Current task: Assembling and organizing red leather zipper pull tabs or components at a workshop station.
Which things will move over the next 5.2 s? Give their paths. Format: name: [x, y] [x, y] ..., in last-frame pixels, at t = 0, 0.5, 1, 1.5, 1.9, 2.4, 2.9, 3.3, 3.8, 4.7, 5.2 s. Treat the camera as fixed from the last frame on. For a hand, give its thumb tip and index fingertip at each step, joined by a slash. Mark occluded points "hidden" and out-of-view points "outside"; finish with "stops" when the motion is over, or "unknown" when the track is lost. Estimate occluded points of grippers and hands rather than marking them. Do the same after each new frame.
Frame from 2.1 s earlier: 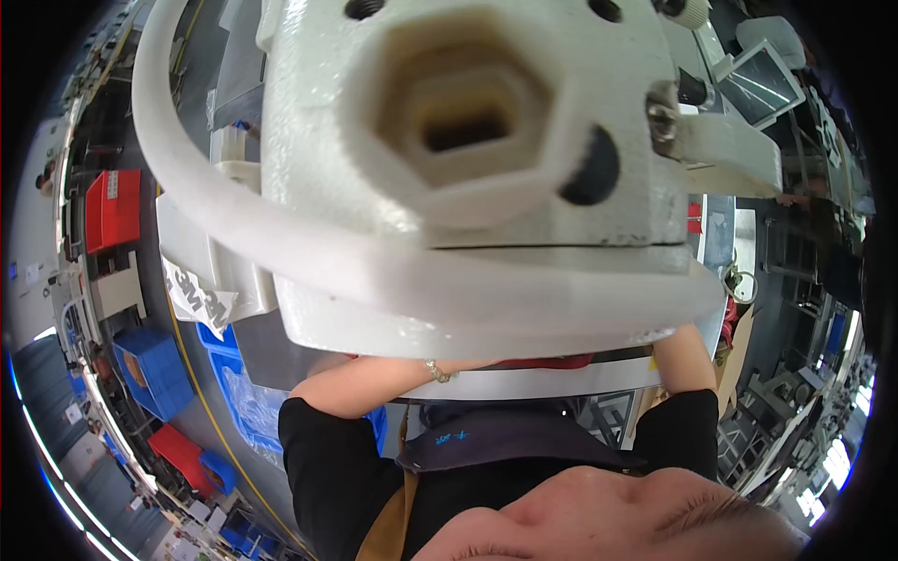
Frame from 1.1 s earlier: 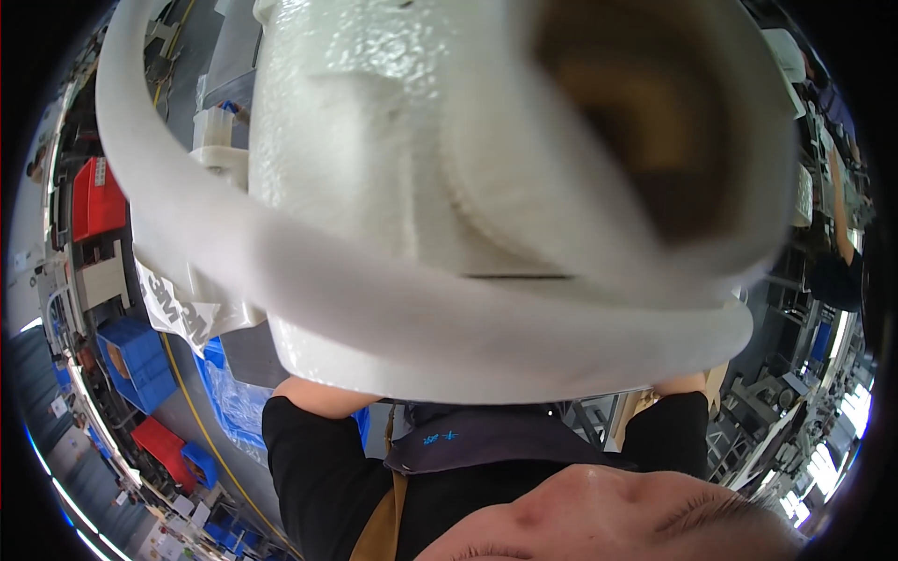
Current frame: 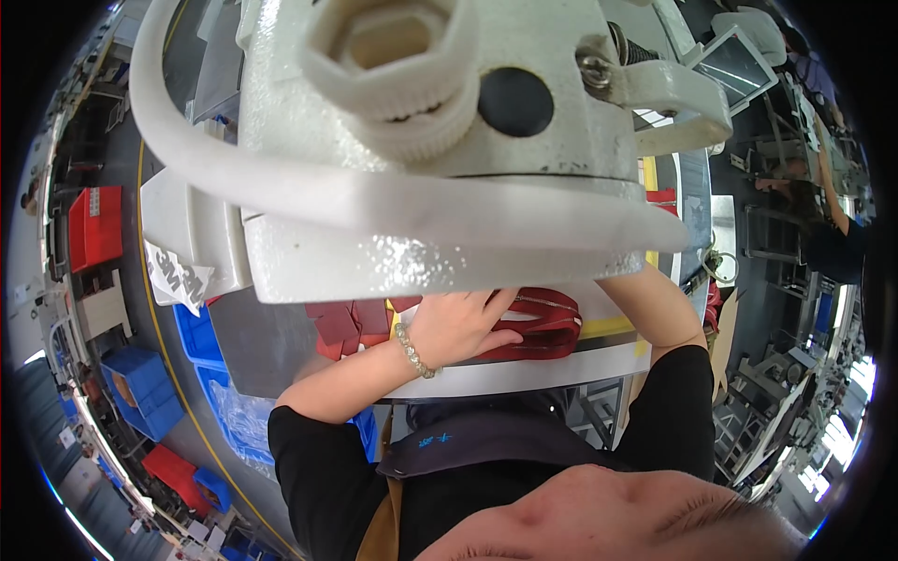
red zipper strip: [661, 202] hidden hidden hidden [664, 218] [541, 214] [546, 214] [547, 219] [585, 211] [652, 199] [648, 217]
left hand: [509, 340]/[517, 278] [512, 337]/[520, 273] [512, 335]/[515, 275] [514, 336]/[518, 274] [516, 333]/[523, 271] [519, 334]/[534, 278] [521, 328]/[534, 271] [515, 331]/[528, 288] [515, 334]/[520, 277] [509, 343]/[521, 282] [505, 347]/[516, 288]
right hand: [486, 223]/[488, 207] [505, 215]/[503, 207] [544, 241]/[530, 221] [500, 217]/[486, 190] [487, 211]/[473, 190] [541, 257]/[531, 237] [530, 237]/[502, 224] [541, 240]/[526, 226] [555, 242]/[543, 229] [550, 242]/[528, 217] [545, 245]/[526, 219]

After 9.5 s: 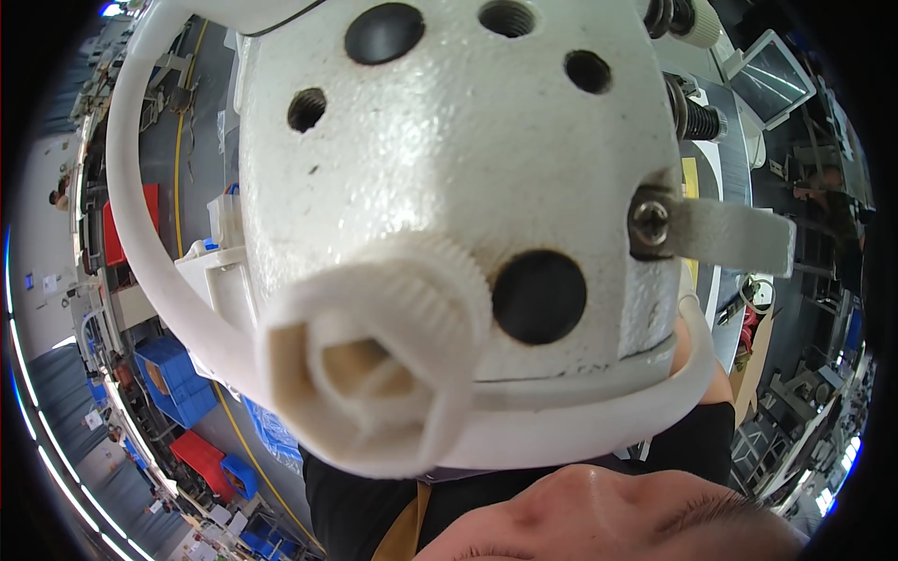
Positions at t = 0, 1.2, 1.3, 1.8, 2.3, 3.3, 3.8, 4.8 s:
left hand: [541, 357]/[555, 312] [535, 373]/[547, 324] [535, 371]/[546, 325] [539, 368]/[550, 316] [550, 371]/[561, 322] [546, 364]/[554, 311] [551, 368]/[554, 334] [553, 361]/[555, 318]

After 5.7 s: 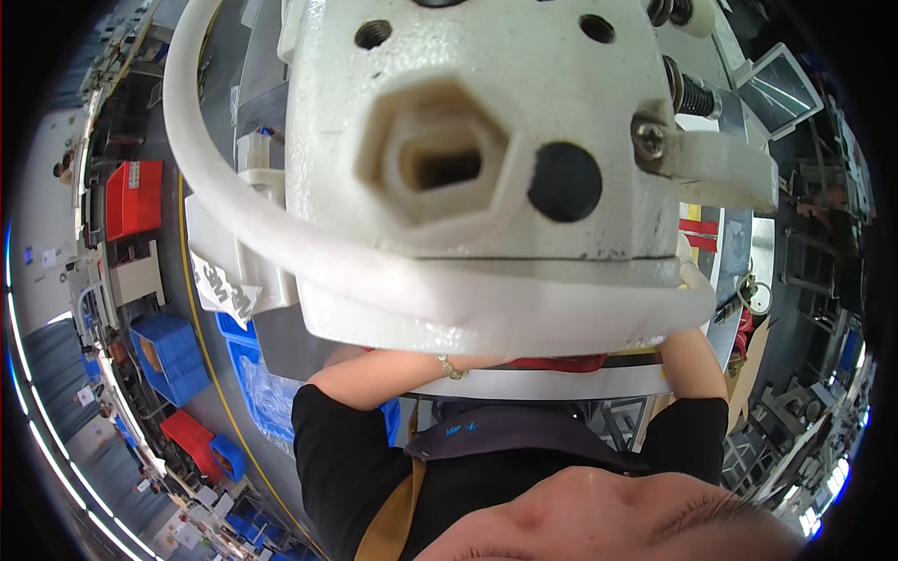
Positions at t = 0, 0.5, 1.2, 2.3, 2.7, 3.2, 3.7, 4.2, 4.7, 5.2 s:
red zipper strip: [697, 233] hidden hidden hidden [697, 229] [699, 233] [700, 236] [695, 236] [682, 233] [673, 233]
left hand: [540, 343]/[558, 294] [535, 344]/[552, 294] [528, 353]/[545, 293] [532, 349]/[547, 296] [543, 350]/[562, 296] [500, 266]/[493, 237] [486, 258]/[497, 236] [488, 256]/[508, 231] [481, 252]/[514, 227] [492, 251]/[518, 229]
right hand: [589, 254]/[568, 227] [588, 267]/[566, 232] [535, 269]/[523, 241] [547, 270]/[533, 245] [560, 265]/[550, 242] [559, 268]/[554, 246] [555, 266]/[551, 246] [555, 264]/[551, 245] [554, 262]/[550, 243] [539, 259]/[533, 231]

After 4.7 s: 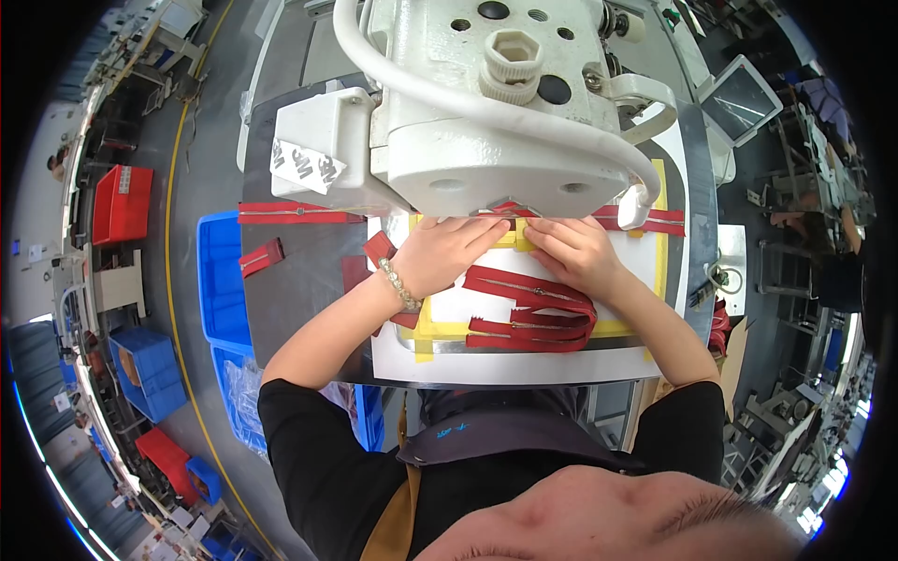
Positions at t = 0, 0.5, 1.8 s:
red zipper strip: [651, 220] [643, 220] [631, 218]
right hand: [538, 254]/[535, 235] [525, 252]/[520, 224] [518, 251]/[521, 233]

